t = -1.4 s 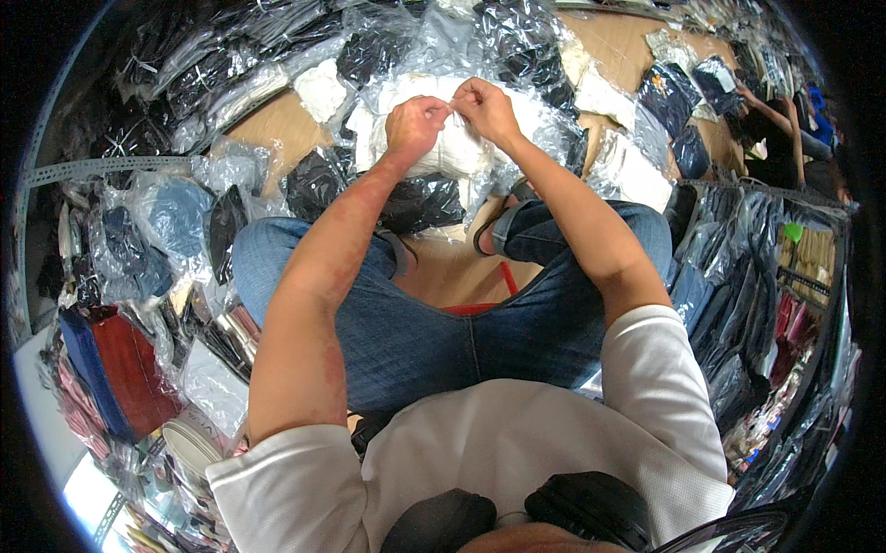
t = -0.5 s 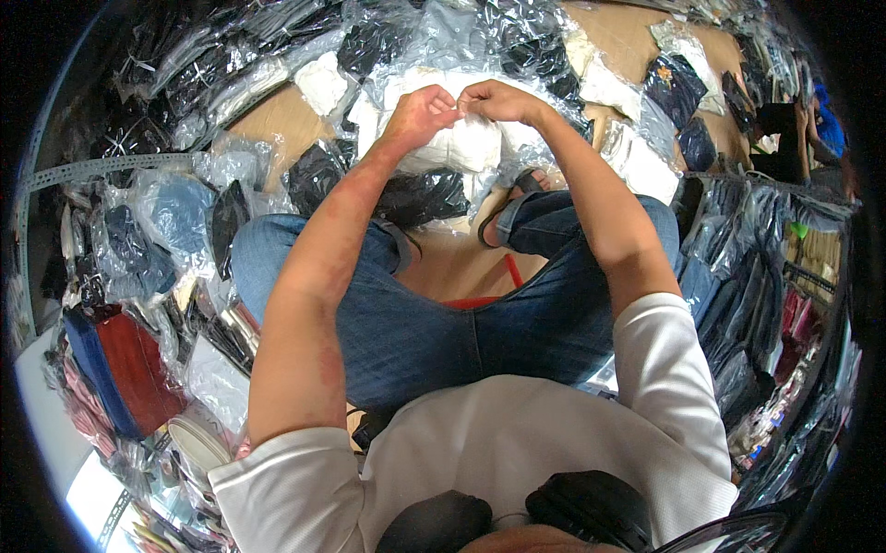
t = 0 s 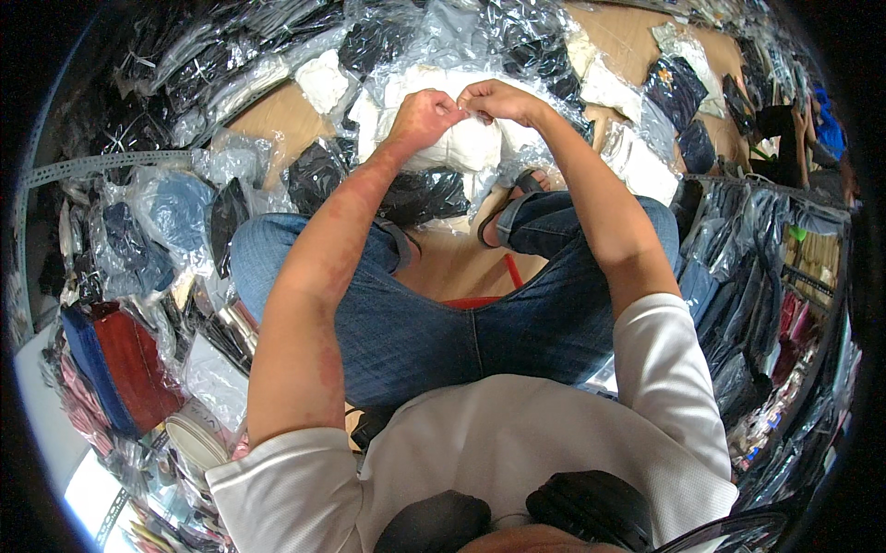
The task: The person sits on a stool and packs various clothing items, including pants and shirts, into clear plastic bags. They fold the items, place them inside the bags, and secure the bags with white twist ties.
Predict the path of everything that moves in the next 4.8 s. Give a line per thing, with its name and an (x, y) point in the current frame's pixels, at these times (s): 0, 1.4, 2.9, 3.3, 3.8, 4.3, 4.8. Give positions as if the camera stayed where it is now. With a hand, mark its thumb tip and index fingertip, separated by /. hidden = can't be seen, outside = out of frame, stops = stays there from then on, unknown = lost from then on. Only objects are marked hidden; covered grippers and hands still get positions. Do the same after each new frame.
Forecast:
bundle of bagged white garments: (440, 133) (444, 121) (305, 55) (240, 74) outside outside hidden
left hand: (464, 116)/(451, 113) (428, 89)/(413, 97) (265, 30)/(268, 53) (207, 28)/(228, 35) (129, 70)/(134, 63) (142, 72)/(150, 62) (150, 62)/(160, 52)
right hand: (465, 108)/(461, 113) (497, 79)/(507, 84) (423, 33)/(405, 41) (389, 41)/(356, 53) outside outside outside

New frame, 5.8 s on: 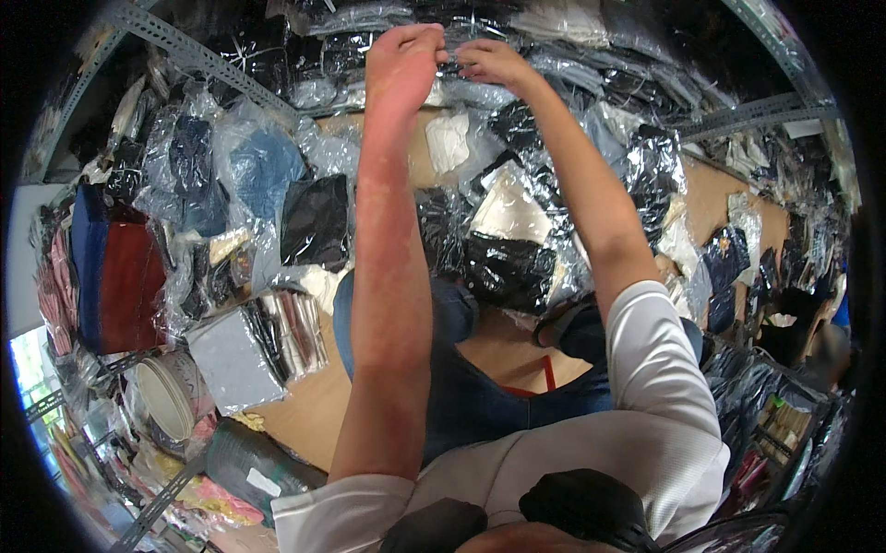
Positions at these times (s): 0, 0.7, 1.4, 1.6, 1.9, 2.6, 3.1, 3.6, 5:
bagged black garment with white label: (533, 187) (533, 187) (533, 187) (533, 187) (553, 197) (548, 199) (547, 200) (573, 209) (516, 252)
left hand: (434, 29)/(434, 33) (402, 85)/(370, 61) (459, 87)/(435, 72) (471, 97)/(449, 81) (523, 134)/(502, 110) (539, 154)/(518, 118) (508, 153)/(483, 122) (516, 149)/(496, 119) (510, 138)/(498, 112)
right hand: (456, 54)/(455, 54) (463, 23)/outside (532, 48)/(525, 25) (570, 113)/(571, 93) (554, 204)/(564, 189) (555, 212)/(563, 204) (549, 207)/(550, 197) (589, 198)/(581, 177) (552, 186)/(556, 178)

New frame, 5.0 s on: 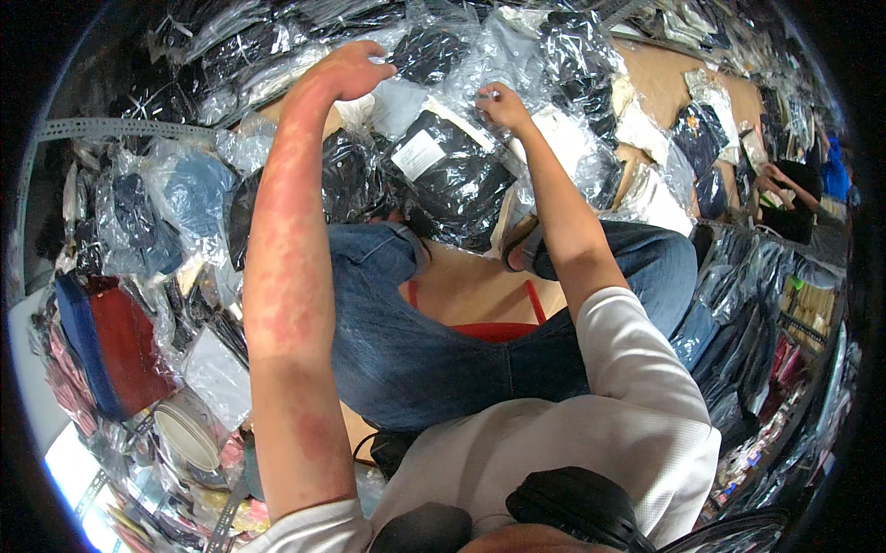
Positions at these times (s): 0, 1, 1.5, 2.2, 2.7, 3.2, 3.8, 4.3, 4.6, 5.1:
bagged black garment: (429, 54) (340, 138) (361, 171) stops
bagged crumpled gray buttoned shirt: (505, 58) (505, 58) (505, 58) (477, 72) (485, 19) (539, 35) (527, 71) (537, 77) (550, 68) (528, 72)
left hand: (391, 68)/(377, 50) (370, 71)/(352, 57) (377, 75)/(360, 60) (396, 74)/(370, 52) (459, 8)/(470, 6) (523, 39)/(530, 29) outside/(506, 19) outside/(510, 7) outside outside
right hand: (476, 105)/(480, 96) (375, 123)/(371, 122) (490, 96)/(512, 87) (500, 59)/(501, 55) outside (582, 52)/(559, 42) (602, 43)/(584, 39) (625, 30)/(615, 25) (648, 35)/(658, 18) (638, 41)/(621, 21)

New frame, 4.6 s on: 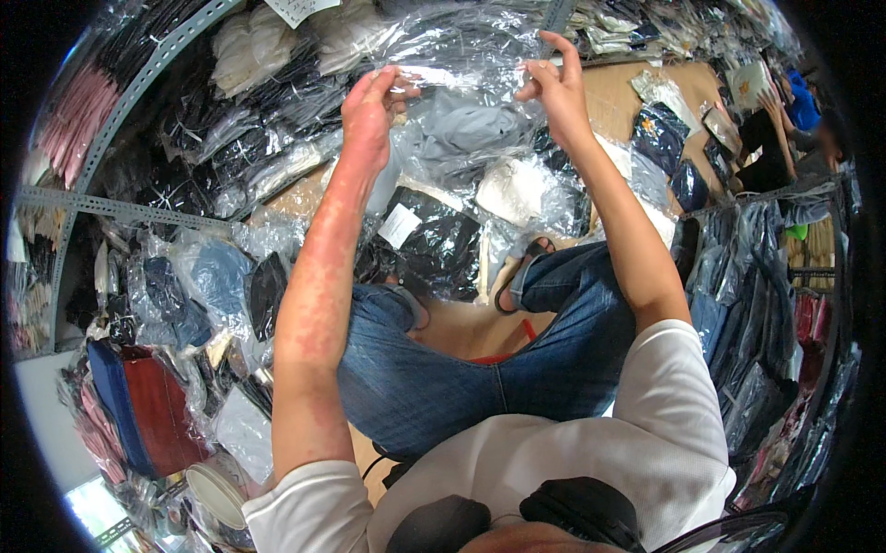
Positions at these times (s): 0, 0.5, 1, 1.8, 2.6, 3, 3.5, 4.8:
bagged crumpled gray buttoned shirt: (468, 124) (451, 134) (429, 139) (484, 100) (442, 99) (427, 117) (417, 201) (422, 240)
left hand: (388, 69)/(401, 70) (369, 75)/(369, 79) (352, 84)/(358, 85) (425, 99)/(453, 141) (414, 77)/(407, 73) (403, 100)/(384, 93) (399, 186)/(371, 172) (355, 178)/(343, 163)
right hand: (533, 64)/(539, 43) (521, 73)/(505, 63) (500, 95)/(504, 84) (550, 39)/(531, 43) (547, 64)/(507, 70) (492, 105)/(461, 110) (447, 205)/(437, 203) (404, 201)/(404, 174)

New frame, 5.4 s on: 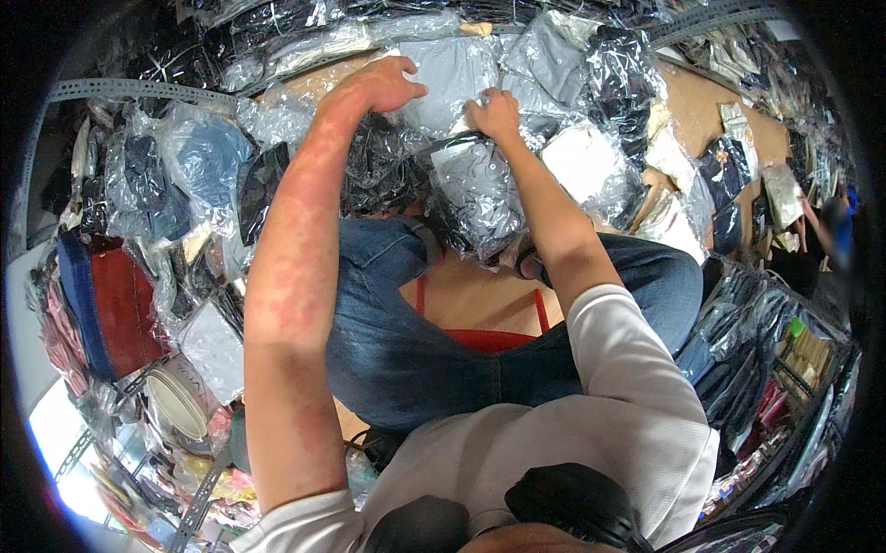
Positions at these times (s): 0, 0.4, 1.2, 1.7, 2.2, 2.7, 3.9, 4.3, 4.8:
bagged flat folded gray garment: (448, 80) (449, 76) (398, 97) (426, 109) (478, 167) (494, 192) stops
bagged flat folded gray garment: hidden hidden (460, 71) (460, 71) (460, 71) (460, 71) (460, 71) (460, 65) (439, 52)
left hand: (427, 89)/(412, 70) (424, 81)/(407, 63) (381, 95)/(361, 97) (387, 28)/(386, 55) (422, 23)/(410, 43) (450, 43)/(422, 27) (462, 76)/(442, 49) (451, 82)/(431, 56) (448, 74)/(427, 47)
right hand: (469, 105)/(487, 96) (452, 92)/(474, 87) (373, 138)/(371, 116) (413, 92)/(415, 66) (511, 135)/(503, 122) (531, 183)/(550, 174) (453, 86)/(487, 83) (457, 81)/(496, 71) (463, 80)/(480, 67)

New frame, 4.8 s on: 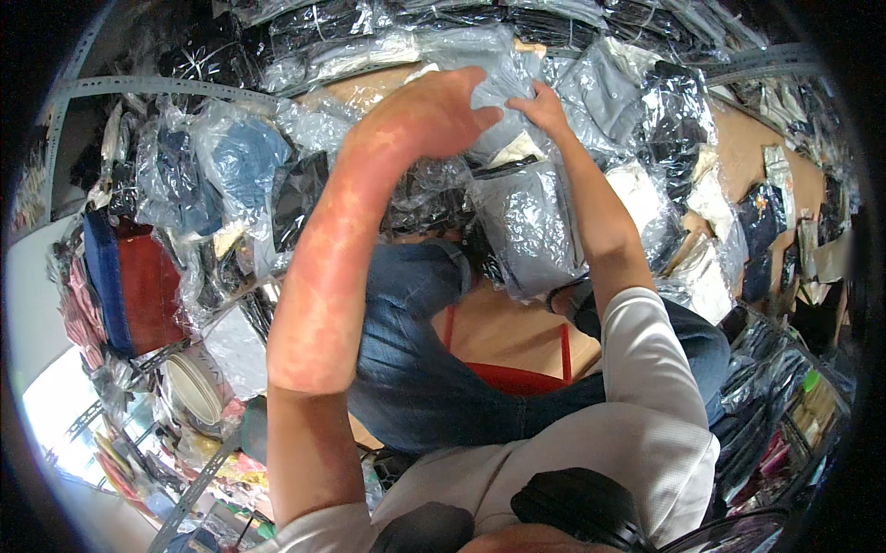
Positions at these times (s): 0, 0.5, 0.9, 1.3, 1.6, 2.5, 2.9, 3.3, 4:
bagged flat folded gray garment: (487, 76) (636, 102) (644, 184) (639, 184) (640, 189) (638, 210) stops
bagged gray elastic-waist pants: (605, 90) (605, 90) (605, 90) (605, 90) (605, 90) (634, 109) (662, 141) (669, 201) (663, 199)
left hand: (499, 113)/(477, 76) (526, 102)/(502, 57) (571, 113)/(551, 72) (595, 119)/(576, 79) (588, 114)/(563, 74) (547, 116)/(524, 76) (641, 92)/(618, 56) (679, 80)/(670, 74) (635, 91)/(670, 99)
right hand: (510, 101)/(527, 87) (652, 80)/(656, 72) (658, 180)/(670, 179) (662, 181)/(685, 186) (664, 190)/(673, 194) (689, 154)/(680, 145) (738, 153)/(725, 144) (797, 216)/(792, 194) (816, 253)/(785, 222)

